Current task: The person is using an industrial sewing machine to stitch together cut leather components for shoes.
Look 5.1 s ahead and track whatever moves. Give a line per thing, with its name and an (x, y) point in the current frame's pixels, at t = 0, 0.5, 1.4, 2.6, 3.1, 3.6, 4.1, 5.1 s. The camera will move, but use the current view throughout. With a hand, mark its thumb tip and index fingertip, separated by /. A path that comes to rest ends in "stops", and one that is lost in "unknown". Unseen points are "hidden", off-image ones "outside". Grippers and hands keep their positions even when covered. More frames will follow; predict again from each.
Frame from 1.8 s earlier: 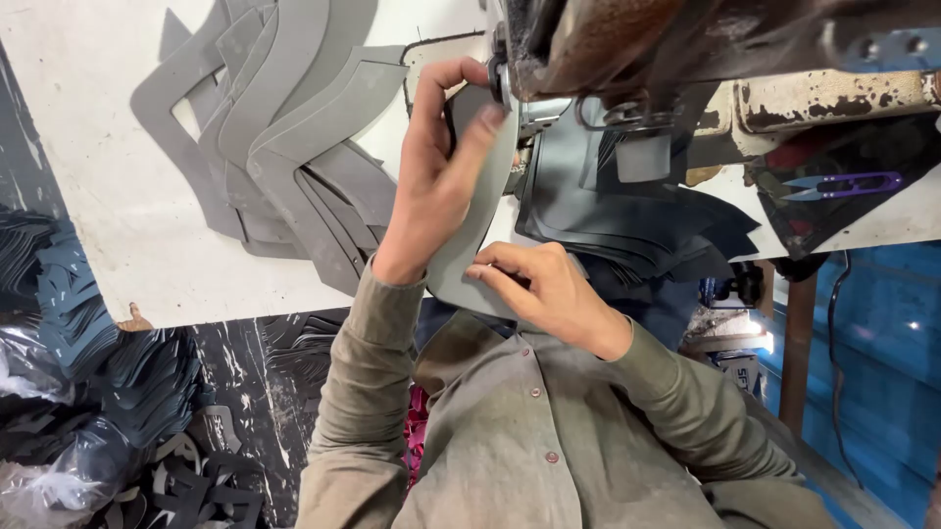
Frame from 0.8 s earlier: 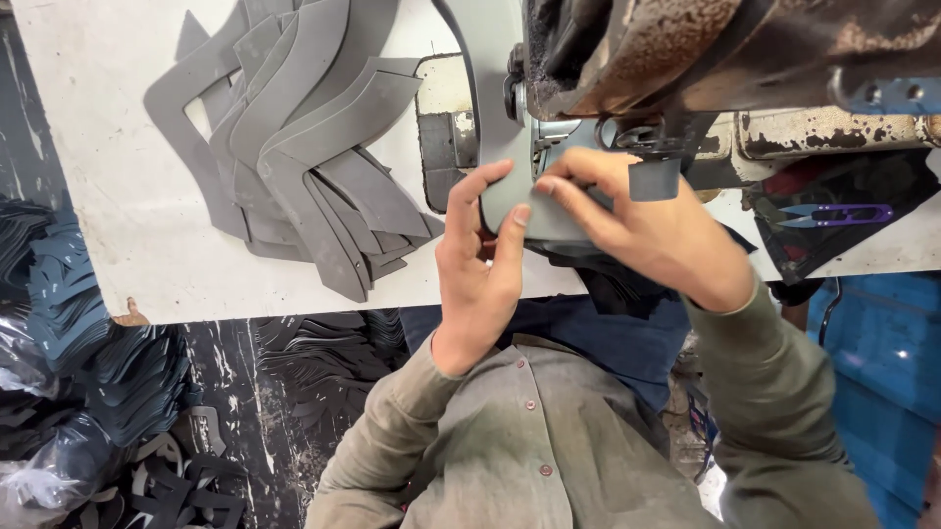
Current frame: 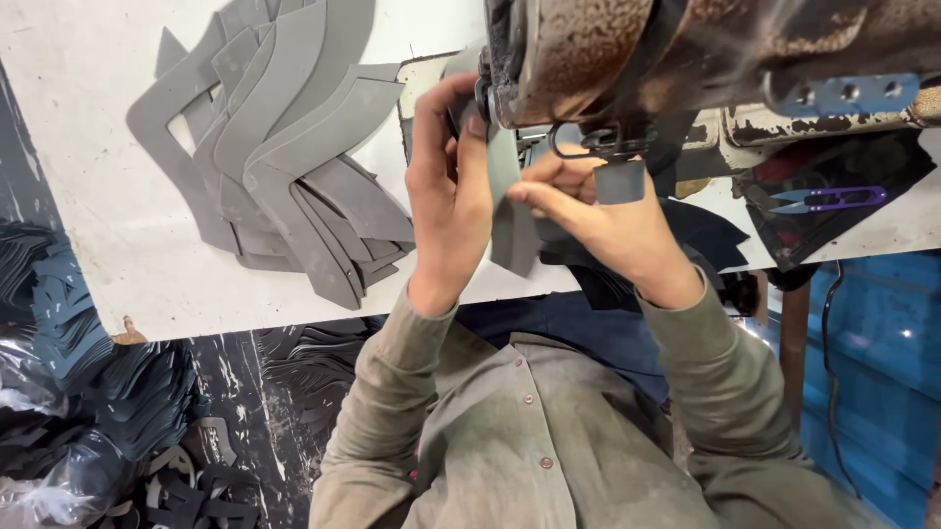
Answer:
gray V-shaped leather piece: (498, 154) (482, 150) (439, 30) (447, 62) (447, 62) hidden hidden hidden
gray V-shaped leather piece: (268, 170) (268, 170) (268, 170) (450, 289) (474, 240) (448, 255) (478, 257) (516, 140)
left hand: (476, 120)/(476, 94) (479, 174)/(473, 121) (472, 75)/(470, 58) (419, 231)/(451, 212) (458, 181)/(478, 130) (465, 121)/(467, 96) (487, 146)/(471, 97) (473, 122)/(461, 80)
right hand: (529, 189)/(520, 187) (513, 204)/(502, 206) (597, 140)/(585, 129) (490, 303)/(489, 302) (469, 308)/(473, 304) (460, 288)/(458, 289) (506, 254)/(498, 247) (551, 152)/(569, 131)

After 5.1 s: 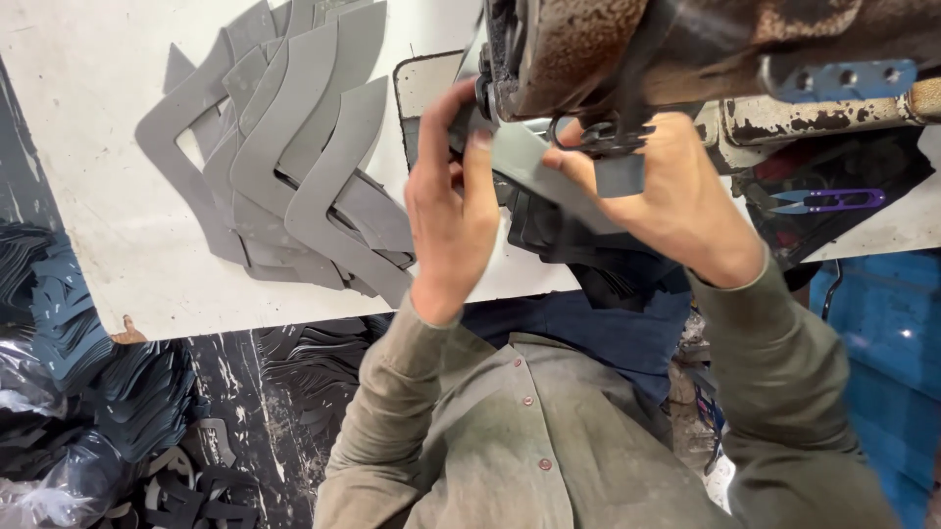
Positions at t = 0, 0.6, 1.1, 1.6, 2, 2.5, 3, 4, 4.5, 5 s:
gray V-shaped leather piece: (518, 151) (502, 164) (493, 153) (474, 101) (456, 31) (449, 23) (474, 46) stops
gray V-shaped leather piece: (307, 215) (307, 215) (307, 215) (307, 215) (307, 215) (307, 215) (312, 194) (478, 269) (488, 294) (472, 266)
left hand: (477, 134)/(465, 94) (472, 120)/(474, 95) (481, 180)/(474, 126) (479, 174)/(473, 133) (474, 100)/(474, 72) (471, 89)/(465, 66) (325, 201)/(279, 177) (456, 251)/(479, 227) (473, 203)/(493, 161) (490, 186)/(490, 143)
right hand: (552, 163)/(570, 143) (516, 200)/(511, 204) (515, 204)/(503, 207) (510, 192)/(498, 198) (533, 148)/(515, 148) (553, 159)/(560, 152) (604, 189)/(620, 185) (499, 295)/(504, 282) (510, 331)/(507, 325) (472, 306)/(469, 306)

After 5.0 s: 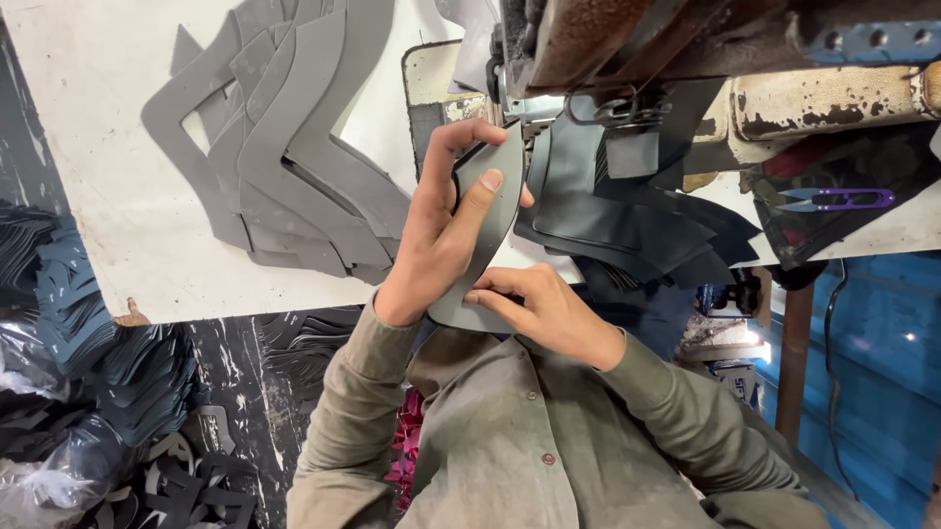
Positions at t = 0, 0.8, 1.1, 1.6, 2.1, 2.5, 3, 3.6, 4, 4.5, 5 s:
gray V-shaped leather piece: (478, 257) (486, 262) (480, 256) (461, 265) (470, 266) (497, 249) (512, 222) (501, 215) (505, 162) (518, 153) (499, 139)
left hand: (498, 175)/(499, 130) (494, 181)/(492, 136) (500, 168)/(502, 138) (492, 141)/(491, 112) (502, 149)/(486, 89) (506, 145)/(489, 87) (488, 189)/(467, 127) (517, 235)/(490, 182) (511, 182)/(481, 133) (479, 102)/(466, 60) (489, 154)/(477, 101)
right hand: (477, 297)/(474, 296) (489, 300)/(486, 295) (476, 289)/(469, 287) (470, 293)/(468, 290) (491, 278)/(485, 272) (522, 235)/(520, 235) (528, 222)/(531, 212) (556, 215)/(555, 205) (560, 160)/(574, 140) (544, 177)/(541, 174) (523, 202)/(515, 205)

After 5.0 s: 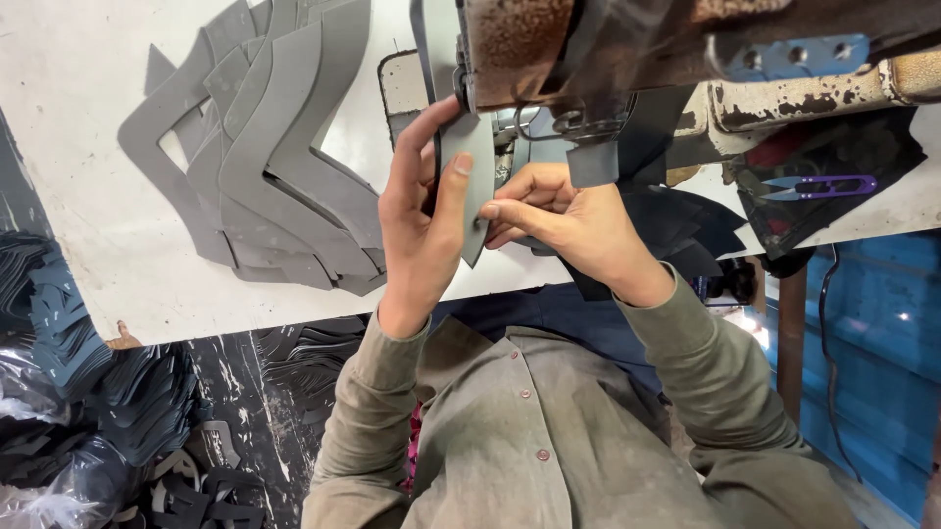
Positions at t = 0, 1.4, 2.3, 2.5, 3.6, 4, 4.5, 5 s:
gray V-shaped leather piece: (468, 144) (433, 32) (433, 32) (433, 32) hidden hidden hidden hidden
gray V-shaped leather piece: (241, 179) (288, 173) (458, 304) (467, 297) (450, 279) (459, 265) (455, 207) (451, 151)
left hand: (462, 159)/(446, 107) (305, 198)/(263, 166) (396, 230)/(429, 208) (438, 197)/(460, 155) (475, 162)/(455, 104) (468, 153)/(447, 97) (486, 214)/(453, 161) (469, 154)/(441, 107)
right hand: (499, 204)/(492, 207) (599, 172)/(604, 164) (487, 321)/(493, 314) (494, 320)/(498, 312) (485, 271)/(483, 264) (486, 256)/(491, 246) (502, 198)/(499, 182) (542, 138)/(543, 130)

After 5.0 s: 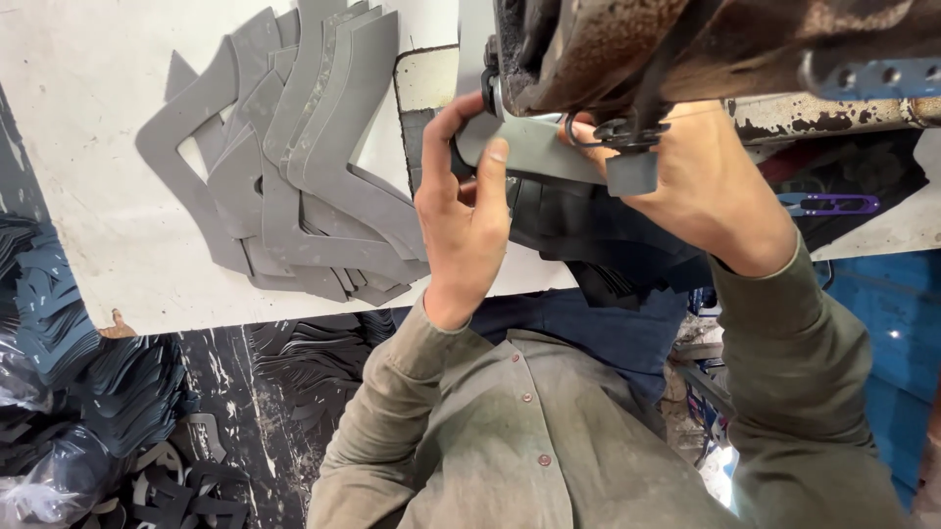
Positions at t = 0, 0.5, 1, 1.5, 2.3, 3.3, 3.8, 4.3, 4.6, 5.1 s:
gray V-shaped leather piece: (493, 140) (498, 161) (477, 117) (426, 30) (463, 41) (463, 41) (463, 41) (463, 41) hidden hidden
gray V-shaped leather piece: (324, 176) (324, 176) (324, 176) (324, 176) (311, 171) (435, 231) (486, 308) (490, 279) (476, 283) (503, 279)
left hand: (498, 147)/(474, 98) (481, 136)/(471, 86) (480, 181)/(470, 130) (470, 91)/(461, 73) (339, 181)/(276, 168) (405, 275)/(415, 254) (457, 226)/(471, 177) (509, 185)/(508, 153) (504, 151)/(501, 120) (520, 157)/(503, 108)
right hand: (576, 132)/(575, 125) (520, 199)/(516, 201) (510, 196)/(498, 201) (550, 177)/(538, 166) (557, 216)/(556, 210) (467, 241)/(475, 236) (520, 336)/(509, 330) (482, 316)/(477, 313) (486, 304)/(481, 303) (529, 275)/(520, 265)

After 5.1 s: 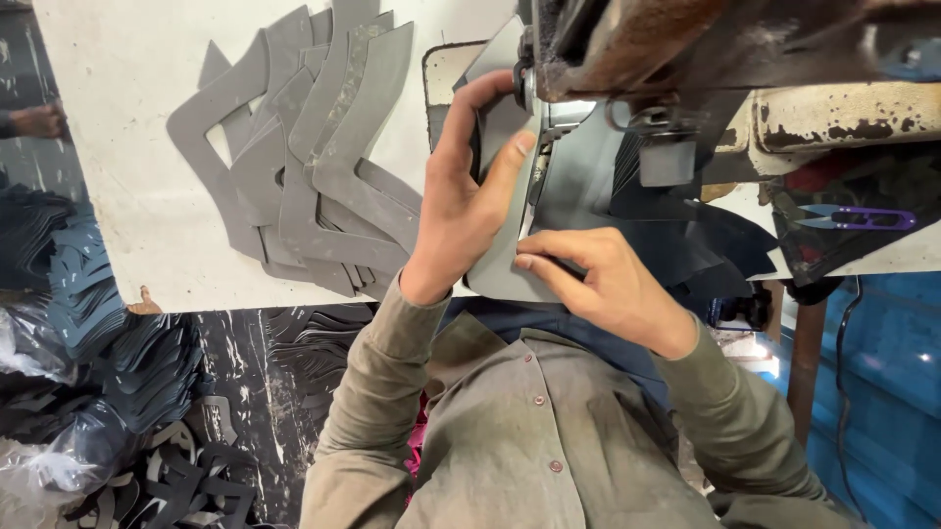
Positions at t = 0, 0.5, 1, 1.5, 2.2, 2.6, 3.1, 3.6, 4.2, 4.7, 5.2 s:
gray V-shaped leather piece: (503, 264) (517, 197) (516, 144) (540, 133) (547, 153) (529, 153) (513, 138) (478, 20) (504, 41) (504, 41) hidden
gray V-shaped leather piece: (332, 176) (332, 176) (332, 176) (332, 176) (332, 176) (332, 176) (332, 176) (332, 176) (340, 147) (298, 177) (491, 211)
black V-shaped leather piece: (576, 198) hidden hidden hidden hidden hidden hidden hidden (621, 209) (582, 204) (511, 273)
left hand: (527, 141)/(512, 90) (540, 210)/(511, 153) (529, 153)/(503, 102) (520, 120)/(482, 69) (526, 97)/(516, 41) (524, 128)/(499, 63) (520, 172)/(511, 116) (517, 98)/(511, 72) (362, 147)/(312, 109) (285, 185)/(272, 173) (482, 250)/(494, 234)
right hand: (529, 262)/(522, 253) (563, 198)/(561, 183) (593, 141)/(609, 123) (582, 155)/(603, 141) (575, 171)/(570, 163) (558, 192)/(548, 190) (551, 192)/(541, 192) (562, 154)/(545, 150) (651, 201)/(653, 197) (603, 217)/(598, 209) (514, 267)/(509, 254)

